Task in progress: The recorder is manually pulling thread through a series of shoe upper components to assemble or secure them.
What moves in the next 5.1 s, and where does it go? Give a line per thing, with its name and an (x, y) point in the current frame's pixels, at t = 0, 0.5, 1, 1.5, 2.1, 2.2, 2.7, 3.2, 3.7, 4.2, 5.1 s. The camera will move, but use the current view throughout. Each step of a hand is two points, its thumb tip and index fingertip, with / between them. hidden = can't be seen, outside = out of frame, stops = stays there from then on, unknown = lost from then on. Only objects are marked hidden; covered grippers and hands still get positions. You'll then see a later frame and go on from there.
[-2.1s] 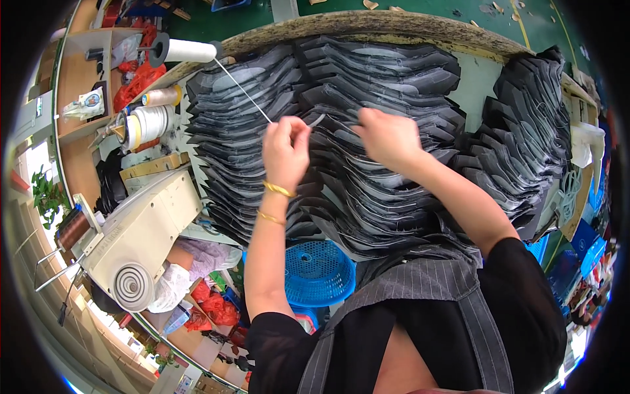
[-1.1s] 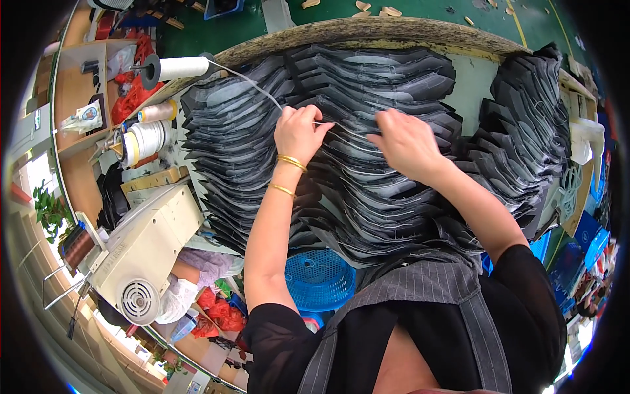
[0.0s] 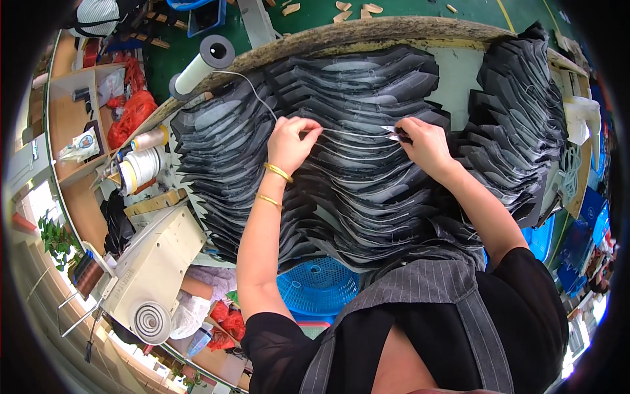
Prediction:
white tape spool with grey flanges: (200, 69) (200, 69) (200, 69) (166, 81) (154, 90) (158, 91) (156, 98) stops
thin white tape strand: (273, 113) (268, 106) (241, 92) (200, 96) (200, 96) (200, 96) (180, 94) (271, 178) (273, 127) (279, 113) (261, 109)
small black thread snips: (398, 134) (391, 116) (358, 105) (359, 102) (319, 90) (291, 79) (234, 79) (434, 198) (412, 148) (411, 122) hidden
left hand: (318, 132)/(316, 128) (322, 122)/(313, 120) (302, 117)/(287, 104) (189, 78)/(167, 81) (170, 80)/(157, 86) (174, 81)/(162, 86) (184, 90)/(167, 93) (386, 223)/(380, 203) (362, 166)/(348, 139) (329, 124)/(326, 123) (345, 129)/(335, 123)
right hand: (400, 137)/(399, 128) (389, 133)/(397, 119) (350, 115)/(362, 107) (341, 116)/(357, 99) (304, 100)/(313, 89) (277, 90)/(283, 79) (229, 93)/(236, 92) (415, 210)/(420, 211) (395, 156)/(399, 152) (402, 126)/(410, 124) (372, 117)/(377, 116)

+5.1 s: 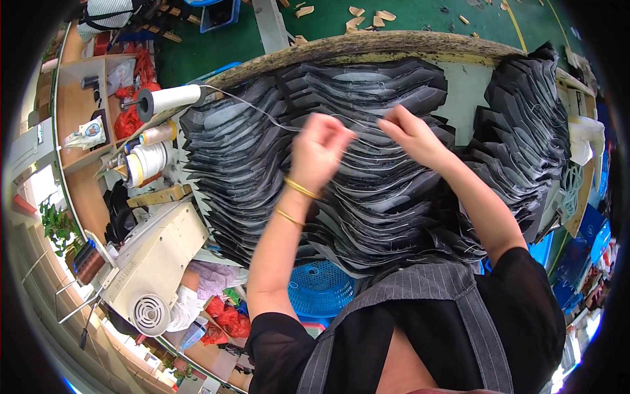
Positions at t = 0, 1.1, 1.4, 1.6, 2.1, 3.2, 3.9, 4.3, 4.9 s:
thin white tape strand: (271, 120) (249, 98) (253, 110) (290, 122) (266, 92) (266, 97) (248, 75) (321, 77) (295, 64)
small black thread snips: hidden (350, 114) (387, 129) (412, 141) (405, 99) (397, 98) (408, 103) (416, 107) (399, 79)
left hand: (349, 140)/(340, 134) (312, 107)/(303, 102) (338, 122)/(327, 119) (392, 149)/(383, 141) (325, 105)/(322, 103) (327, 110)/(326, 108) (295, 92)/(289, 88) (389, 116)/(382, 109) (330, 91)/(325, 89)
right hand: (376, 130)/(381, 129) (353, 118)/(362, 107) (369, 125)/(378, 121) (394, 154)/(396, 146) (400, 103)/(411, 100) (393, 103)/(399, 97) (330, 96)/(338, 89) (397, 118)/(398, 114) (392, 86)/(402, 82)

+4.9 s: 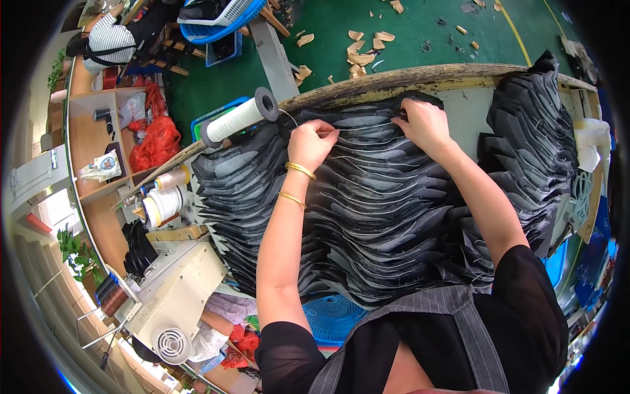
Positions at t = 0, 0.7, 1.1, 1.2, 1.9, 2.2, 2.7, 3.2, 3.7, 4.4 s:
white tape spool with grey flanges: (239, 118) (239, 118) (239, 118) (239, 118) (239, 118) (239, 118) (237, 120) (172, 145) (169, 149) (177, 149)
thin white tape strand: (293, 120) (291, 111) (292, 114) (290, 117) (292, 116) (295, 115) (313, 124) (246, 146) (252, 153) (213, 145)
small black thread snips: (402, 114) hidden hidden hidden hidden (342, 121) (355, 120) (313, 143) (316, 158) (223, 140)
left hand: (334, 133)/(329, 131) (311, 126)/(308, 122) (313, 139)/(310, 134) (309, 138)/(307, 136) (308, 133)/(307, 130) (320, 132)/(317, 127) (256, 125)/(224, 109) (193, 130)/(185, 132) (185, 133)/(179, 137) (162, 176)/(147, 170)
right hand: (396, 122)/(405, 117) (355, 121)/(368, 116) (353, 137)/(364, 126) (345, 141)/(353, 130) (332, 137)/(340, 128) (337, 130)/(349, 118) (339, 125)/(346, 131) (301, 154)/(310, 157) (302, 167)/(310, 168) (213, 158)/(219, 153)

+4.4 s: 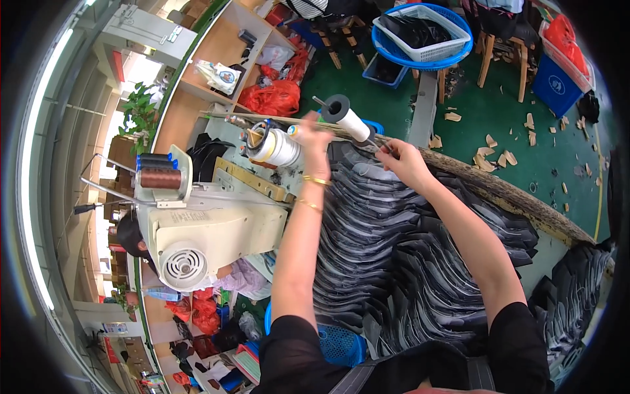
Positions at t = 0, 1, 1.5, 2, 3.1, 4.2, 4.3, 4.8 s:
thin white tape strand: (379, 146) (383, 159) (392, 180) (415, 211) (391, 172) (343, 229) (330, 250) (300, 307)
small black thread snips: (390, 150) (406, 171) (443, 213) (496, 297) (507, 217) (495, 366) (474, 377) outside
left hand: (321, 129)/(306, 112) (345, 80)/(340, 90) (350, 70)/(341, 70) (476, 306)/(470, 301) (456, 195)/(449, 190) (347, 257)/(346, 253) (333, 288)/(333, 285) (284, 380)/(283, 378)
right hand: (372, 156)/(377, 156) (392, 176)/(394, 178) (434, 218)/(434, 220) (480, 304)/(484, 307) (501, 223)/(510, 220) (489, 367)/(492, 370) (467, 375)/(473, 377) outside

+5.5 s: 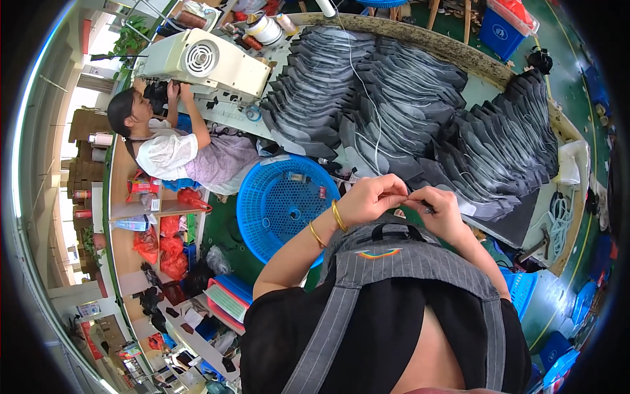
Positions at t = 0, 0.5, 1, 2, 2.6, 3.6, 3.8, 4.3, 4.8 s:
thin white tape strand: (374, 108) (262, 95) (281, 98) (279, 89) (284, 88) (288, 116) (302, 99) (286, 81) (281, 71)
small black thread snips: (423, 204) (335, 153) (326, 152) (295, 128) (326, 139) (305, 156) (302, 149) (326, 130) (296, 115)
left hand: (400, 199)/(400, 191) (259, 142)/(256, 140) (271, 133)/(270, 131) (279, 130)/(278, 127) (277, 123)/(276, 122) (264, 172)/(262, 167) (282, 152)/(279, 143) (279, 116)/(278, 116) (276, 106)/(274, 103)
right hand: (410, 206)/(409, 198) (324, 158)/(328, 159) (318, 153)/(324, 155) (283, 131)/(290, 134) (318, 139)/(324, 141) (290, 165)/(299, 154) (286, 157)/(293, 149) (319, 131)/(325, 128) (292, 119)/(300, 112)

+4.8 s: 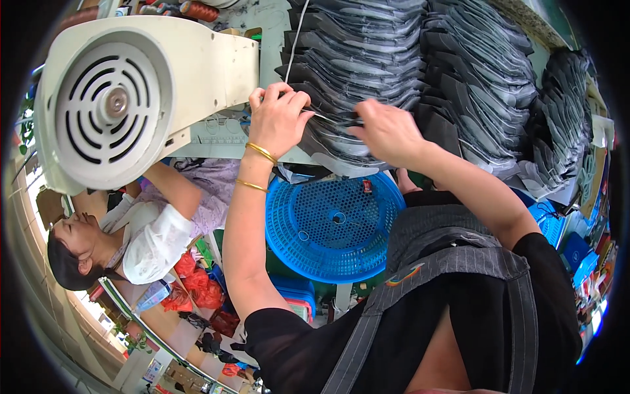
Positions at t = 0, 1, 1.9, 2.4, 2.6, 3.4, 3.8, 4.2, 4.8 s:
thin white tape strand: (294, 44) (347, 49) (327, 58) (307, 43) (306, 41) (364, 72) (313, 34) (301, 18) (363, 66)
small black thread snips: (356, 122) (390, 127) (426, 131) (408, 118) (415, 111) (416, 173) (408, 111) (404, 96) (397, 148)
left hand: (308, 112)/(304, 107) (360, 127)/(352, 125) (342, 170)/(338, 166) (320, 112)/(317, 112) (326, 104)/(317, 102) (388, 194)/(385, 187) (331, 111)/(326, 108) (323, 87)/(311, 85) (380, 189)/(373, 181)
right hand: (352, 131)/(362, 115) (379, 138)/(376, 124) (409, 140)/(411, 140) (392, 118)/(395, 116) (399, 112)/(406, 104) (400, 189)/(399, 185) (396, 116)/(400, 111) (396, 102)/(405, 88) (397, 154)/(397, 145)

